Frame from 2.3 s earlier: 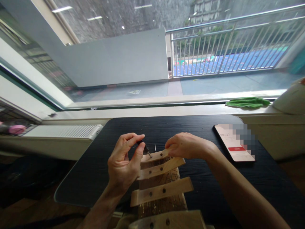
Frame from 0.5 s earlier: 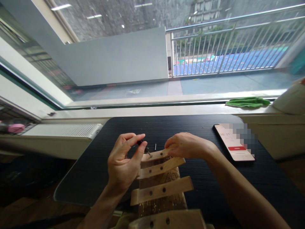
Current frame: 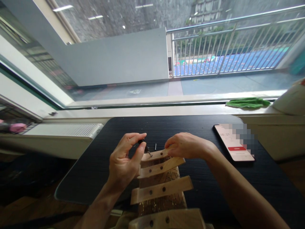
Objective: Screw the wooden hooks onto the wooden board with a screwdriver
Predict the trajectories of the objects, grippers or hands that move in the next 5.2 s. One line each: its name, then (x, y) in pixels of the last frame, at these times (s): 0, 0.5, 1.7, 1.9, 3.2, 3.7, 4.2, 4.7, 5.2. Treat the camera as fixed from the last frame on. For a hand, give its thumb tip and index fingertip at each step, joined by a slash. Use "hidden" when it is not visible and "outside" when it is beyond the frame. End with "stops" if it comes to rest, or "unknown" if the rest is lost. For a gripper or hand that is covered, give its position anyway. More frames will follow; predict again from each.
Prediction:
left hand: (144, 146)/(146, 136) (143, 144)/(136, 132) (143, 145)/(141, 137) (143, 147)/(143, 137) (142, 148)/(139, 137) (145, 146)/(142, 138) (141, 146)/(140, 133) (146, 147)/(145, 137) (143, 147)/(136, 140)

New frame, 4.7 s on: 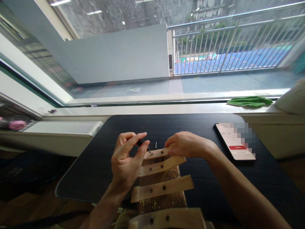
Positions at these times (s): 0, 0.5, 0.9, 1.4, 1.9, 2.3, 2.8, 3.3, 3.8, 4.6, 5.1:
left hand: (147, 145)/(146, 135) (144, 145)/(137, 138) (142, 145)/(143, 134) (146, 145)/(141, 133) (144, 145)/(145, 135) (148, 148)/(147, 137) (147, 147)/(141, 140) (141, 145)/(138, 136) (143, 149)/(146, 138) (144, 147)/(144, 136) (149, 147)/(148, 134)

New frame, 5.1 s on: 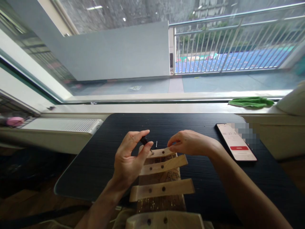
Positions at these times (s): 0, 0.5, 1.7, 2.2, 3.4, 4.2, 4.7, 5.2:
left hand: (151, 146)/(149, 132) (147, 145)/(142, 136) (147, 145)/(142, 132) (147, 146)/(147, 133) (146, 144)/(149, 135) (146, 146)/(142, 137) (142, 147)/(143, 135) (146, 144)/(139, 133)

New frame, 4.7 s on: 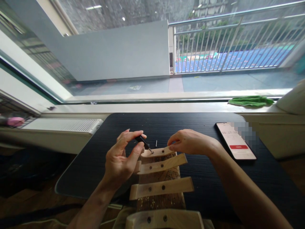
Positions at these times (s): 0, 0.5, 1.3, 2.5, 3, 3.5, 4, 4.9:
small black screwdriver: (143, 142) (143, 141) (143, 142) (144, 142) (136, 146) (133, 148) (138, 151) (141, 151)
left hand: (141, 146)/(142, 134) (145, 143)/(138, 132) (141, 144)/(142, 132) (142, 144)/(143, 131) (132, 147)/(138, 135) (136, 148)/(142, 144) (137, 160)/(147, 151) (140, 159)/(147, 154)
right hand: (173, 147)/(170, 149) (174, 147)/(170, 150) (173, 147)/(169, 149) (170, 145)/(166, 139) (139, 150)/(137, 130) (136, 152)/(138, 145) (148, 147)/(145, 150) (144, 154)/(152, 152)

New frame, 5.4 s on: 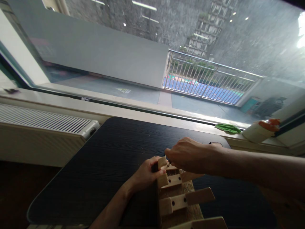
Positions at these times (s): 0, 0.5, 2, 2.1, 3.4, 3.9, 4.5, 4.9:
small black screwdriver: (169, 162) (173, 158) (173, 158) (173, 158) (176, 158) (175, 157) (176, 158) (175, 155)
right hand: (179, 162)/(176, 163) (182, 160)/(177, 155) (182, 157)/(182, 160) (180, 157)/(181, 159) (187, 156)/(185, 160) (183, 157)/(185, 158) (187, 157)/(185, 160) (177, 154)/(184, 155)

